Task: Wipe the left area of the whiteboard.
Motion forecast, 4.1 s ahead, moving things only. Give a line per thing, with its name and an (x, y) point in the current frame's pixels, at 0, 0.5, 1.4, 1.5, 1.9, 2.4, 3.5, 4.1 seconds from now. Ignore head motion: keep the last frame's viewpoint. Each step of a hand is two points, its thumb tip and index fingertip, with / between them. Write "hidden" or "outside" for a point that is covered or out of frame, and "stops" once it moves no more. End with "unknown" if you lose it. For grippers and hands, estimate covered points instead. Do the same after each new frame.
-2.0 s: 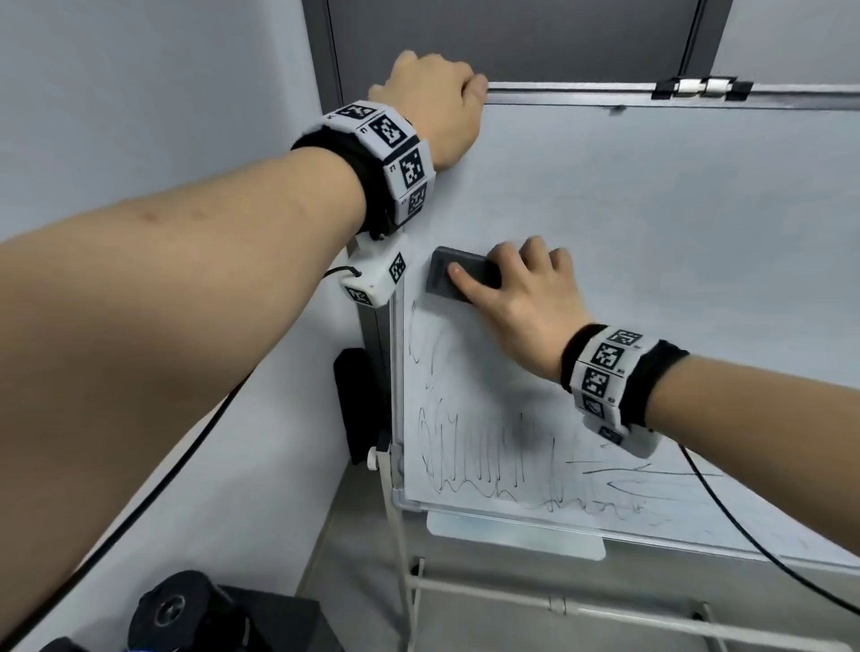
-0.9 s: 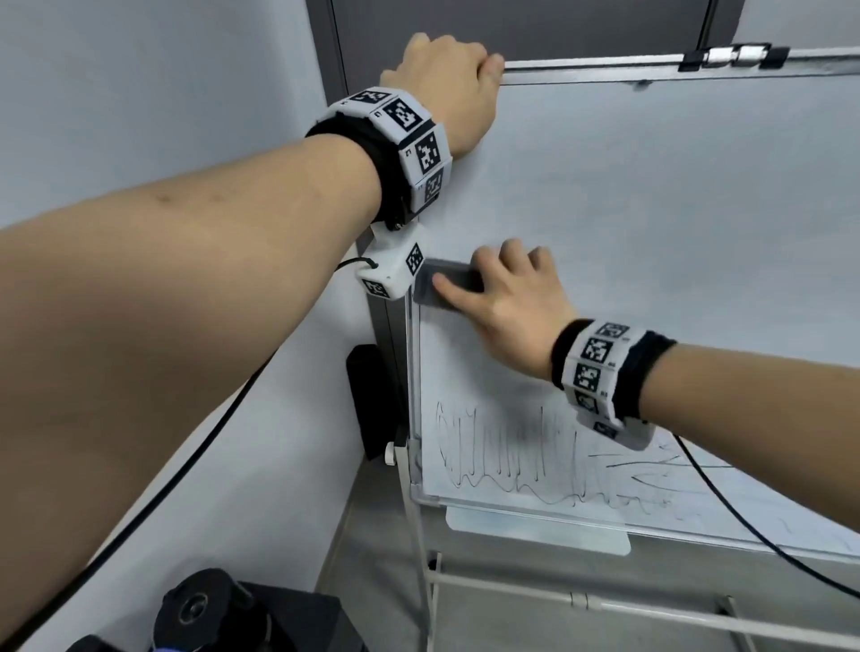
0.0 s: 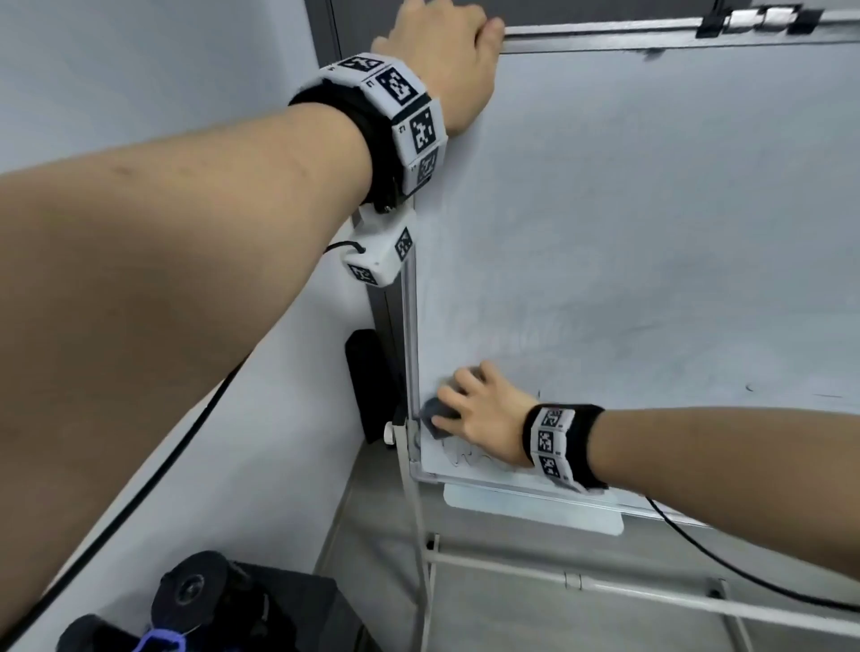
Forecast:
dark gray whiteboard eraser: (449, 410) (452, 391) (443, 407) (441, 440) (443, 444) (479, 438) (538, 435) (525, 423)
left hand: (496, 15)/(467, 53) (393, 96)/(373, 73) (405, 353)/(430, 370) (407, 352)/(431, 372) (404, 349)/(431, 377) (406, 351)/(431, 369) (406, 353)/(433, 374) (403, 351)/(419, 369)
right hand: (479, 426)/(449, 417) (491, 396)/(448, 385) (464, 416)/(439, 411) (462, 454)/(439, 447) (461, 456)/(442, 454) (510, 452)/(472, 447) (570, 448)/(526, 445) (554, 439)/(518, 434)

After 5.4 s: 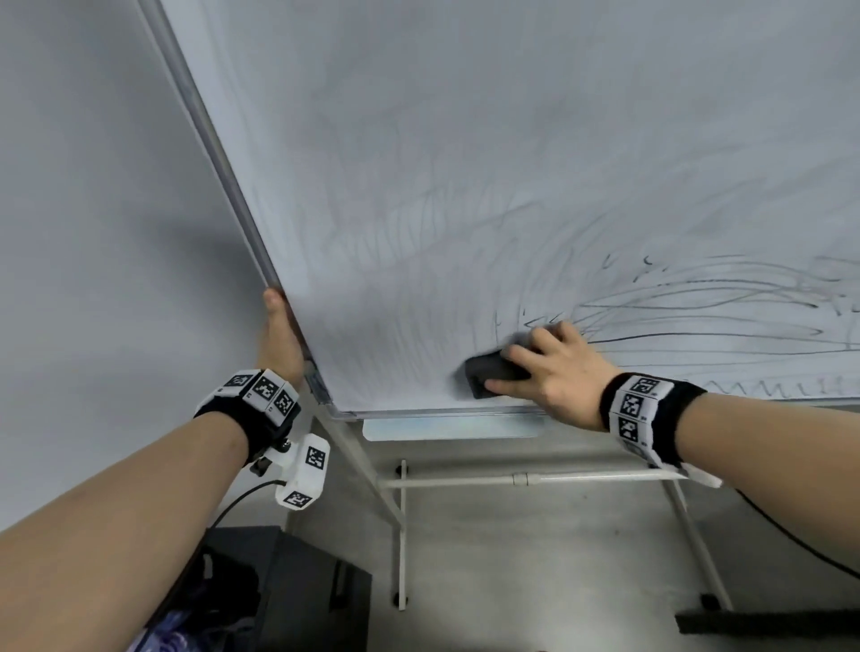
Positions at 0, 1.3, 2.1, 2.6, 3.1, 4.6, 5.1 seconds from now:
dark gray whiteboard eraser: (504, 371) (407, 312) (428, 219) (599, 217) (563, 340) (553, 302) (568, 328)
left hand: (262, 290)/(303, 303) (267, 289)/(309, 300) (265, 283)/(305, 303) (257, 300)/(280, 322) (281, 318)/(266, 318) (306, 323)/(254, 297) (308, 329)/(243, 298)
right hand: (530, 376)/(485, 375) (440, 332)/(390, 318) (450, 248)/(410, 224) (607, 258)/(576, 237) (593, 350)/(556, 345) (537, 332)/(566, 312) (557, 357)/(588, 338)

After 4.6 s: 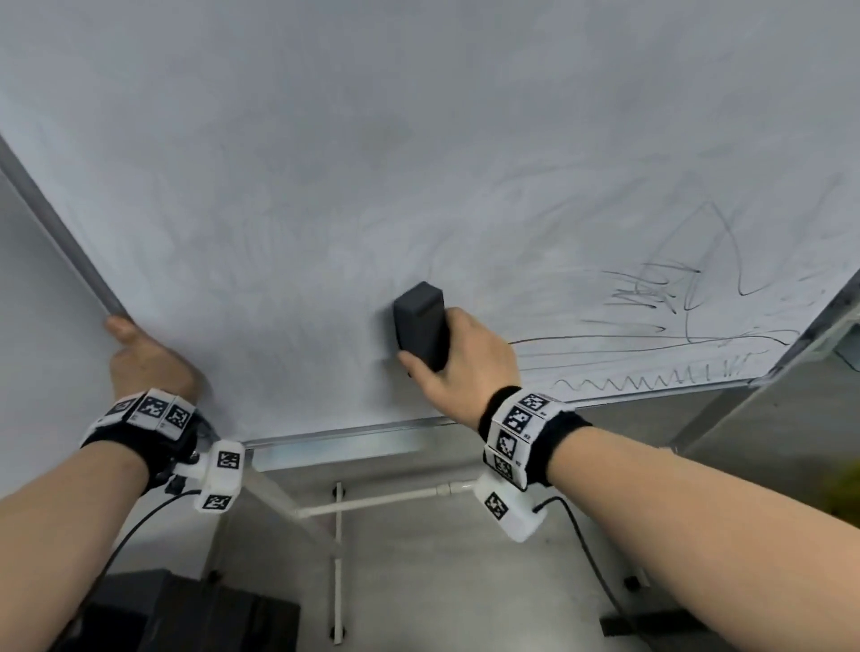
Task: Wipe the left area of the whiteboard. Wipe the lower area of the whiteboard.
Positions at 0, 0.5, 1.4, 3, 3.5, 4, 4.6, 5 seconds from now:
dark gray whiteboard eraser: (423, 327) (446, 352) (445, 378) (608, 346) (559, 312) (608, 294) (601, 293) (659, 253)
right hand: (404, 357)/(439, 336) (433, 381)/(467, 360) (425, 408)/(465, 381) (589, 371)/(627, 349) (543, 338)/(567, 316) (590, 317)/(618, 298) (586, 305)/(612, 291) (632, 261)/(658, 256)

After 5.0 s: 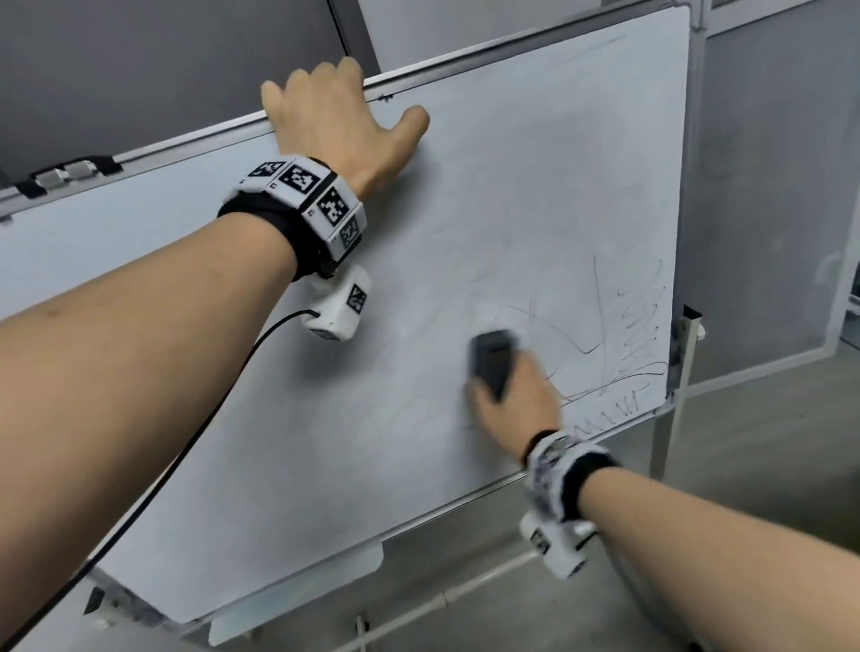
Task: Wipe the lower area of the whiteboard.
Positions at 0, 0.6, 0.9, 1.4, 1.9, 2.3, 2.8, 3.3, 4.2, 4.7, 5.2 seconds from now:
dark gray whiteboard eraser: (494, 364) (444, 344) (410, 372) (424, 443) (512, 415) (499, 410) (543, 341) (566, 380) (555, 386) (567, 285) (565, 287)
left hand: (414, 103)/(354, 108) (396, 105)/(341, 113) (409, 102)/(353, 109) (396, 94)/(345, 109) (386, 90)/(338, 116) (388, 107)/(310, 118) (385, 89)/(330, 115) (382, 87)/(329, 118) (370, 82)/(329, 117) (343, 86)/(304, 127) (350, 87)/(313, 123)
right hand: (469, 380)/(499, 364) (434, 367)/(463, 343) (405, 393)/(431, 363) (422, 463)/(441, 434) (496, 432)/(521, 411) (481, 424)/(510, 409) (519, 340)/(545, 337) (544, 364)/(558, 379) (539, 375)/(545, 395) (562, 268)/(557, 295) (568, 267)/(561, 291)

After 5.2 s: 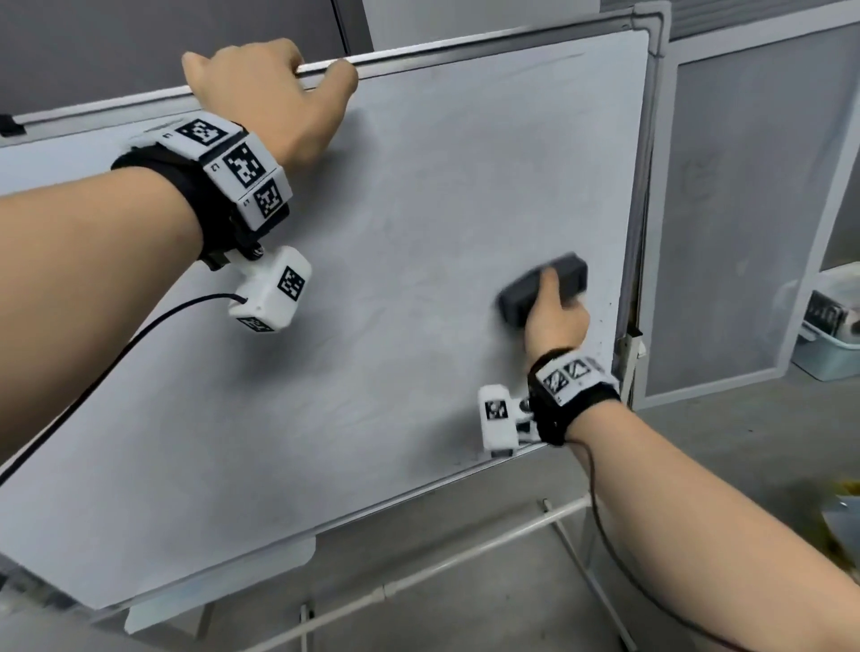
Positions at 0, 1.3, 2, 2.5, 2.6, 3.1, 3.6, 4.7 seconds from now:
dark gray whiteboard eraser: (543, 290) (563, 290) (572, 370) (571, 404) (570, 351) (592, 382) (587, 405) (594, 392)
right hand: (547, 271)/(539, 294) (563, 272)/(564, 292) (584, 347)/(589, 380) (586, 362)/(581, 405) (574, 341)/(580, 364) (599, 371)/(604, 401) (596, 385)/(588, 408) (597, 370)/(605, 402)

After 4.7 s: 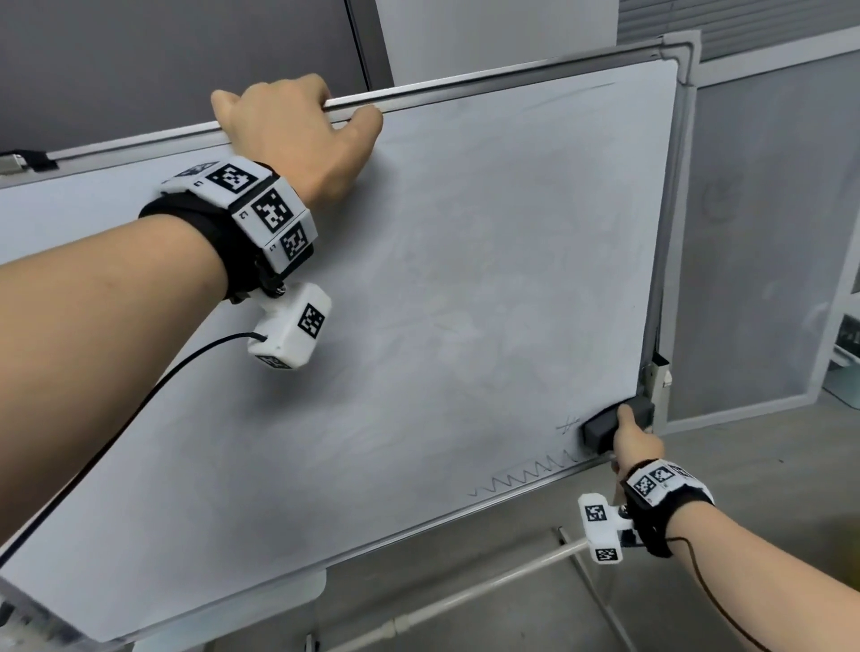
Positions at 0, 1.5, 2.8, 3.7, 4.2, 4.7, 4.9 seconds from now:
dark gray whiteboard eraser: (617, 423) (552, 470) (581, 446) (549, 451) (473, 375) (415, 362) (439, 456)
right hand: (620, 401)/(628, 434) (545, 457)/(548, 481) (579, 432)/(590, 455) (541, 439)/(560, 452) (465, 403)/(483, 363) (420, 390)/(424, 341) (454, 486)/(436, 440)

